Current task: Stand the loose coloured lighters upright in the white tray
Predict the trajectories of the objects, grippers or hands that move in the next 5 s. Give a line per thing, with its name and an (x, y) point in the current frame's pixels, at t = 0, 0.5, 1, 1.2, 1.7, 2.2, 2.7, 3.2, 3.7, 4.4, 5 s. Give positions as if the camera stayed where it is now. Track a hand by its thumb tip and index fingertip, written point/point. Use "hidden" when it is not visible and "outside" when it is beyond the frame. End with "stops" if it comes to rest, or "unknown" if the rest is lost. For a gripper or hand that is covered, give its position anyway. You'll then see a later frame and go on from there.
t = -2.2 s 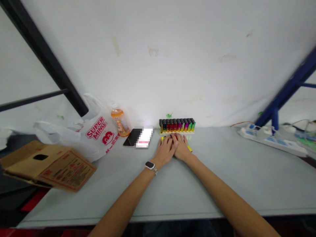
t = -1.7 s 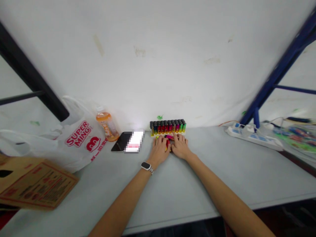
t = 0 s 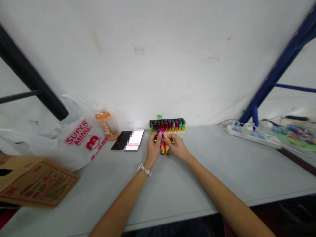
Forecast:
purple and yellow lighter: (165, 136) (170, 139) hidden hidden hidden hidden (173, 140) (170, 138) (165, 135) (166, 130) (169, 127)
left hand: (161, 134)/(162, 136) (172, 141)/(172, 142) (172, 142)/(174, 145) (173, 143)/(174, 147) (173, 144)/(175, 146) (173, 144)/(175, 145) (172, 144)/(175, 145) (169, 141)/(171, 142) (163, 140)/(162, 138) (163, 143)/(163, 144) (162, 142)/(162, 143)
right hand: (166, 139)/(166, 142) (171, 134)/(167, 147) (168, 136)/(167, 148) (168, 138)/(166, 146) (169, 140)/(168, 148) (169, 139)/(167, 147) (168, 140)/(167, 147) (165, 138)/(168, 137) (165, 132)/(163, 131) (165, 128)/(163, 125) (168, 140)/(170, 138)

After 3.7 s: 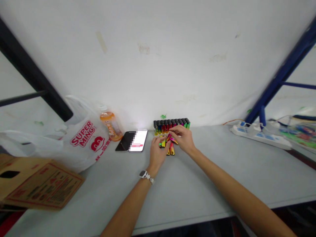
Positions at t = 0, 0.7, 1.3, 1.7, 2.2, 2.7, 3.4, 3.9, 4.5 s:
purple and yellow lighter: (171, 135) (170, 130) (174, 127) stops
purple and yellow lighter: (174, 142) (174, 142) (172, 138) (172, 134) (179, 132) (180, 143) stops
right hand: (170, 132)/(169, 131) (170, 128)/(167, 125) (173, 140)/(174, 138) (173, 138)/(176, 138) (177, 128)/(175, 133) (180, 135)/(178, 146) stops

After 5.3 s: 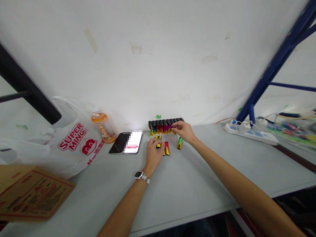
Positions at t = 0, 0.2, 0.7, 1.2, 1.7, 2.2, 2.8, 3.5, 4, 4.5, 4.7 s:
green and yellow lighter: (180, 143) (180, 143) (180, 143) (180, 143) (180, 143) (180, 143) (180, 143) (173, 139) (171, 143) (178, 141) (176, 141)
right hand: (172, 129)/(172, 128) (172, 128)/(170, 126) (170, 126)/(168, 125) (170, 126)/(166, 125) (172, 126)/(168, 124) (172, 126)/(168, 125) (172, 135)/(170, 124) (170, 142)/(174, 144) (166, 138)/(169, 143) (169, 139)/(169, 146) (169, 140)/(169, 146)

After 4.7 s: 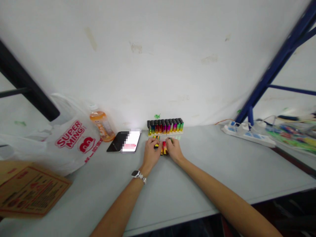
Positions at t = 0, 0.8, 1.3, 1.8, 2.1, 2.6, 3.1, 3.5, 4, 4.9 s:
green and yellow lighter: (171, 140) (172, 140) (172, 140) (170, 138) (179, 135) (184, 127) stops
red and yellow lighter: (165, 148) (165, 148) (165, 148) (165, 148) (165, 148) (165, 148) (165, 148) (165, 148) (167, 146) (171, 142)
left hand: (161, 142)/(162, 145) (161, 142)/(162, 145) (161, 142)/(162, 145) (162, 143)/(163, 145) (164, 143)/(165, 146) (165, 143)/(165, 146) (165, 143)/(165, 146) (163, 143)/(164, 145) (153, 141)/(156, 140) (158, 141)/(159, 141)
right hand: (167, 139)/(166, 145) (166, 138)/(166, 145) (166, 139)/(167, 145) (166, 138)/(165, 139) (175, 133)/(175, 132) (184, 126)/(180, 124) (183, 128)/(180, 123) (180, 134)/(180, 125) (164, 144)/(169, 146) (171, 134)/(170, 144)

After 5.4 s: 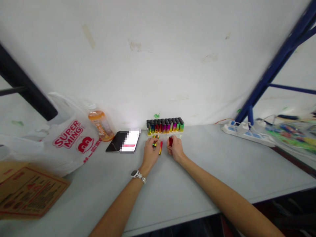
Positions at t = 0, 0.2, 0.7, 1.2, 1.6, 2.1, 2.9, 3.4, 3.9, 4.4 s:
red and yellow lighter: (170, 142) (170, 142) (170, 142) (170, 142) (170, 138) (176, 134) (179, 127) stops
red and yellow lighter: (160, 148) (160, 148) (160, 148) (160, 148) (160, 148) (160, 148) (160, 148) (160, 148) (160, 147) (167, 138)
left hand: (159, 141)/(160, 143) (159, 141)/(160, 143) (159, 141)/(160, 144) (159, 141)/(160, 144) (160, 141)/(160, 144) (160, 141)/(161, 144) (162, 141)/(163, 145) (161, 141)/(163, 145) (150, 138)/(154, 141) (152, 139)/(156, 141)
right hand: (171, 136)/(169, 145) (171, 136)/(169, 144) (171, 135)/(169, 144) (171, 136)/(169, 144) (169, 132)/(167, 137) (175, 133)/(174, 130) (179, 126)/(177, 124) (177, 132)/(180, 121) (159, 144)/(164, 146) (165, 138)/(166, 138)

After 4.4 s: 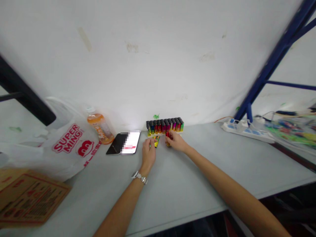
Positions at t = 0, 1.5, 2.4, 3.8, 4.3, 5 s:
red and yellow lighter: (167, 139) (177, 139) (174, 138) (179, 126) (175, 128) (174, 128)
green and yellow lighter: (157, 142) (155, 143) (155, 144) (163, 143) (162, 145) (160, 147)
left hand: (153, 140)/(157, 142) (158, 141)/(161, 144) (159, 141)/(161, 145) (163, 146)/(165, 144) (164, 141)/(165, 139) (166, 143)/(162, 154)
right hand: (166, 138)/(167, 138) (173, 138)/(175, 144) (170, 137)/(170, 138) (178, 126)/(174, 126) (175, 133)/(172, 124) (164, 145)/(162, 144)

